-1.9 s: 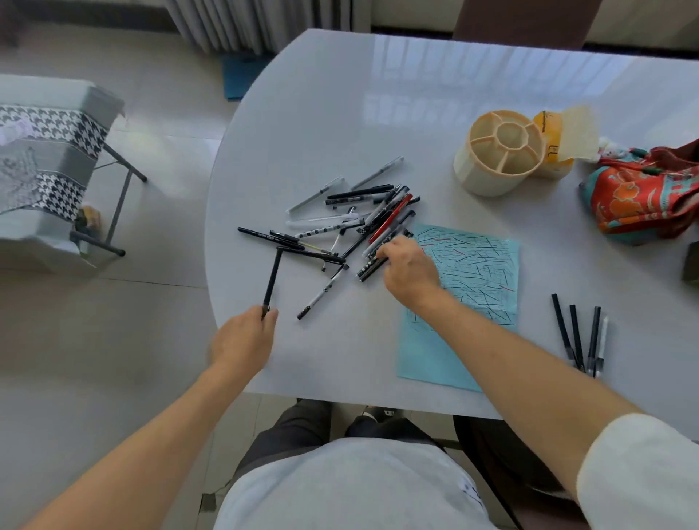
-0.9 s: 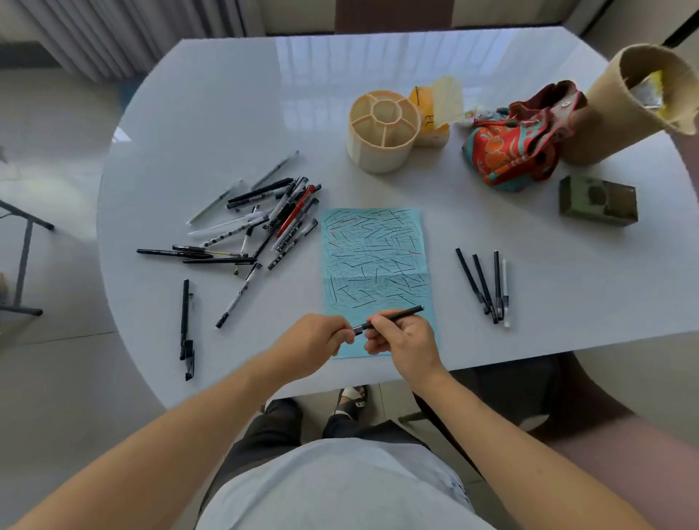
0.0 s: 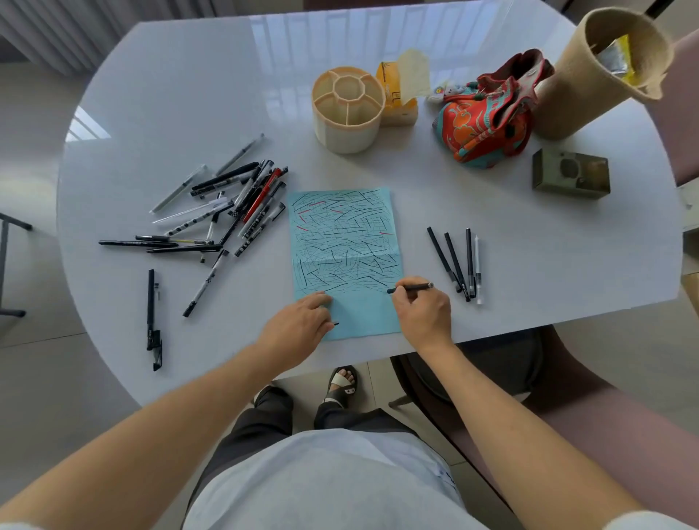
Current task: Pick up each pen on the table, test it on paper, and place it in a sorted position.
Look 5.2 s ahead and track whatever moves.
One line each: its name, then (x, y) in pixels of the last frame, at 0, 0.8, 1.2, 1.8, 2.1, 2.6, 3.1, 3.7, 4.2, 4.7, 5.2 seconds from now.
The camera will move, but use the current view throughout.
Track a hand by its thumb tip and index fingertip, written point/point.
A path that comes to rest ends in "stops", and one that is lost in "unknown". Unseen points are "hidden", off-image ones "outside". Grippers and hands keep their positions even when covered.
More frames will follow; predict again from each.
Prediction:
black pen: (411, 288) (400, 287) (378, 281) (420, 259) (439, 250) stops
black patterned pen with clear cap: (260, 229) (260, 229) (260, 229) (260, 229) (255, 233) (303, 242) (366, 273) (356, 286) (341, 295) (381, 263) (430, 251)
left hand: (333, 321)/(324, 325) (338, 303)/(338, 305) (343, 304)/(344, 310) (277, 306)/(282, 291) (264, 320)/(276, 306) (281, 287)/(283, 271) (299, 313)/(296, 319) (310, 321)/(309, 323) (312, 313)/(311, 324) (330, 300)/(328, 284) (273, 311)/(281, 297)
right hand: (402, 288)/(394, 293) (390, 283)/(386, 285) (360, 285)/(358, 290) (391, 235)/(389, 221) (278, 224)/(261, 225) (294, 252)/(294, 247) (355, 270)/(350, 277) (345, 289)/(342, 292) (335, 295)/(333, 299) (378, 258)/(374, 268) (349, 227)/(346, 218)

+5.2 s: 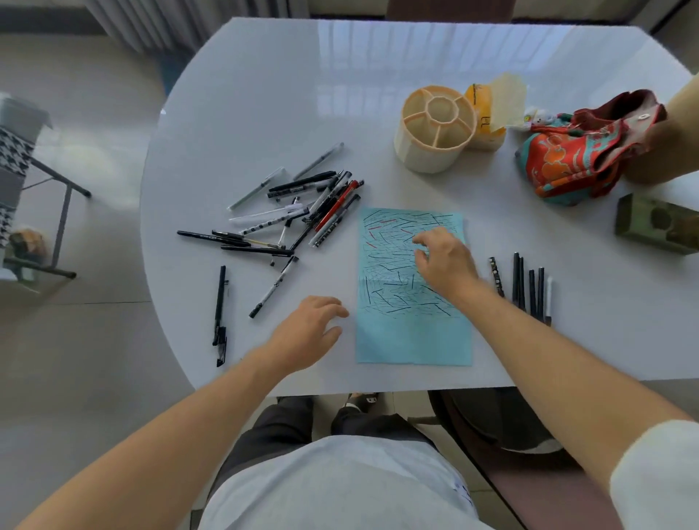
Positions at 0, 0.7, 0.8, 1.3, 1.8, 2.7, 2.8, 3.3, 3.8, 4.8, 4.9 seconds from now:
black patterned pen with clear cap: (336, 221) (342, 215) (357, 246) (460, 304) (395, 318) (423, 320) (426, 319) (444, 295) (495, 281) stops
light grey pen: hidden hidden (325, 225) (325, 225) (325, 225) (325, 225) (325, 225) (325, 225) (325, 225) (399, 275) (416, 291)
left hand: (338, 326)/(346, 312) (322, 308)/(327, 289) (331, 296)/(332, 277) (344, 327)/(339, 337) (366, 350)/(365, 350) (380, 331)/(375, 338) (380, 329)/(376, 336) (392, 327)/(390, 311) (320, 323)/(329, 306) (368, 292)/(372, 299) (379, 307)/(380, 319)
right hand: (422, 251)/(418, 241) (342, 236)/(339, 232) (352, 253)/(351, 251) (444, 302)/(438, 308) (382, 319)/(381, 319) (417, 316)/(414, 319) (420, 315)/(417, 318) (438, 292)/(436, 296) (435, 264)/(436, 254) (395, 276)/(390, 277) (404, 290)/(399, 295)

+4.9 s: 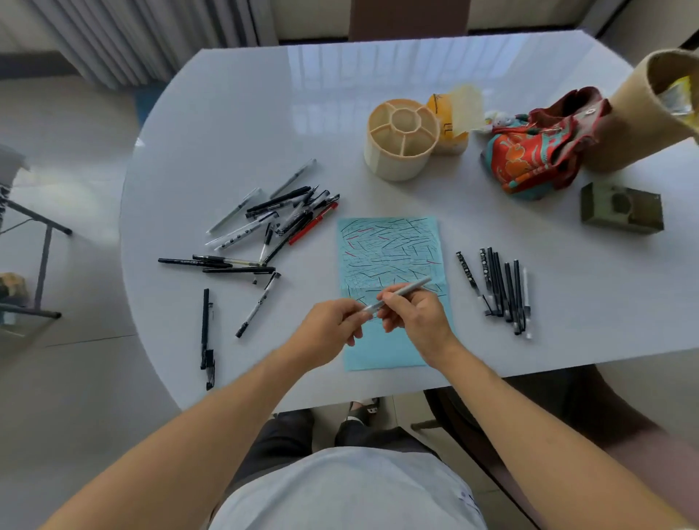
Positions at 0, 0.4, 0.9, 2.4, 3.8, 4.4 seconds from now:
light grey pen: (398, 295) (470, 305) (431, 313) (467, 269) (473, 270) (473, 270)
red pen: (312, 223) (312, 223) (312, 223) (312, 223) (456, 299) (435, 318)
left hand: (364, 314)/(366, 326) (342, 326)/(336, 332) (364, 347)/(356, 350) (344, 327)/(346, 317) (344, 336)/(340, 346) (367, 348)/(362, 349)
right hand: (386, 295)/(381, 300) (449, 302)/(443, 309) (414, 315)/(407, 319) (472, 282)/(472, 284) (451, 292)/(442, 304) (426, 316)/(421, 317)

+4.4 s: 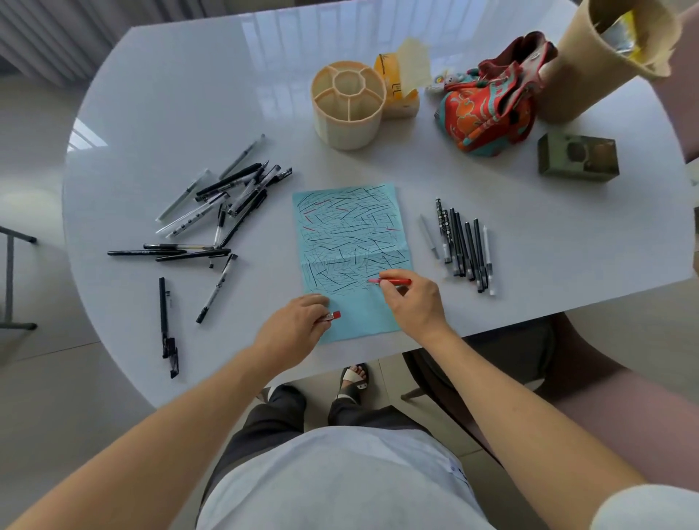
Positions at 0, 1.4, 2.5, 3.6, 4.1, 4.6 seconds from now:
red pen: (391, 282) (425, 245) stops
black pen with black cap: (241, 220) (241, 220) (295, 226) (375, 284) (373, 289) (379, 266)
left hand: (328, 320)/(324, 321) (325, 286)/(324, 269) (279, 278)/(281, 265) (322, 316)/(320, 313) (331, 308)/(331, 306) (348, 302)/(346, 296)
right hand: (383, 281)/(376, 282) (424, 235)/(423, 239) (295, 236)/(293, 233) (368, 284)/(365, 296) (375, 282)/(372, 286) (374, 264)/(373, 271)

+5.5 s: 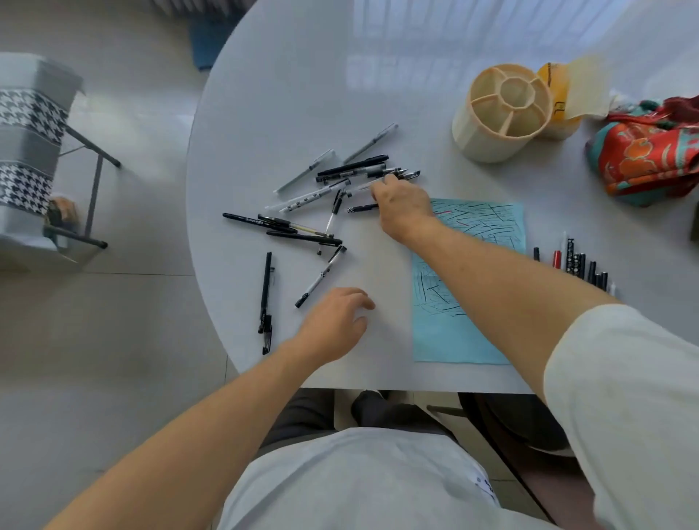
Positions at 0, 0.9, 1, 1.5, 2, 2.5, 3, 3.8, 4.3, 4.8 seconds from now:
black printed gel pen: (377, 205) (506, 322) (486, 325) (462, 324) (491, 340) (479, 338) (476, 326) (547, 267) (553, 279) (553, 279)
white pen with black ends: (320, 276) (320, 276) (320, 276) (320, 276) (320, 276) (320, 276) (320, 276) (320, 276) (319, 281) (446, 299)
left hand: (360, 316)/(371, 304) (423, 337)/(417, 337) (433, 352)/(425, 349) (424, 358)/(418, 356) (432, 347)/(426, 349) (432, 344)/(429, 349) (440, 332)/(434, 340) (401, 337)/(412, 317) (350, 334)/(363, 326) (411, 313)/(414, 328)
right hand: (395, 205)/(381, 196) (488, 318)/(482, 320) (470, 321)/(462, 320) (446, 322)/(446, 324) (474, 334)/(472, 335) (465, 332)/(463, 337) (466, 317)/(458, 325) (544, 274)/(546, 268) (336, 270)/(323, 266) (429, 300)/(426, 309)

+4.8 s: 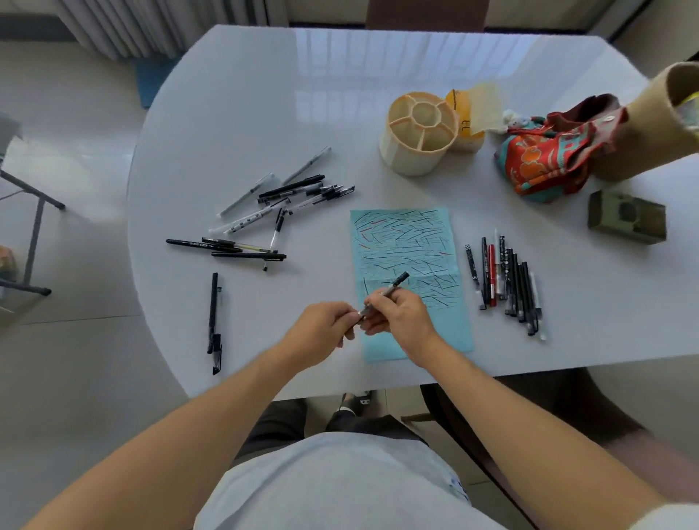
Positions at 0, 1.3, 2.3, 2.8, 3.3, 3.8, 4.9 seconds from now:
white pen with black ends: (383, 296) (430, 327) (470, 281) (461, 270) stops
clear pen with black grip: (322, 198) (322, 198) (322, 198) (322, 198) (325, 212) (404, 292) (465, 318)
left hand: (354, 313)/(358, 328) (378, 341)/(377, 338) (352, 323)/(360, 314) (306, 325)/(315, 313) (300, 327)/(310, 314) (368, 321)/(370, 332) (379, 346)/(376, 344)
right hand: (370, 300)/(367, 308) (422, 326)/(421, 327) (465, 273)/(472, 269) (365, 240)/(359, 231) (342, 211)/(332, 205) (381, 303)/(378, 305) (446, 317)/(444, 318)

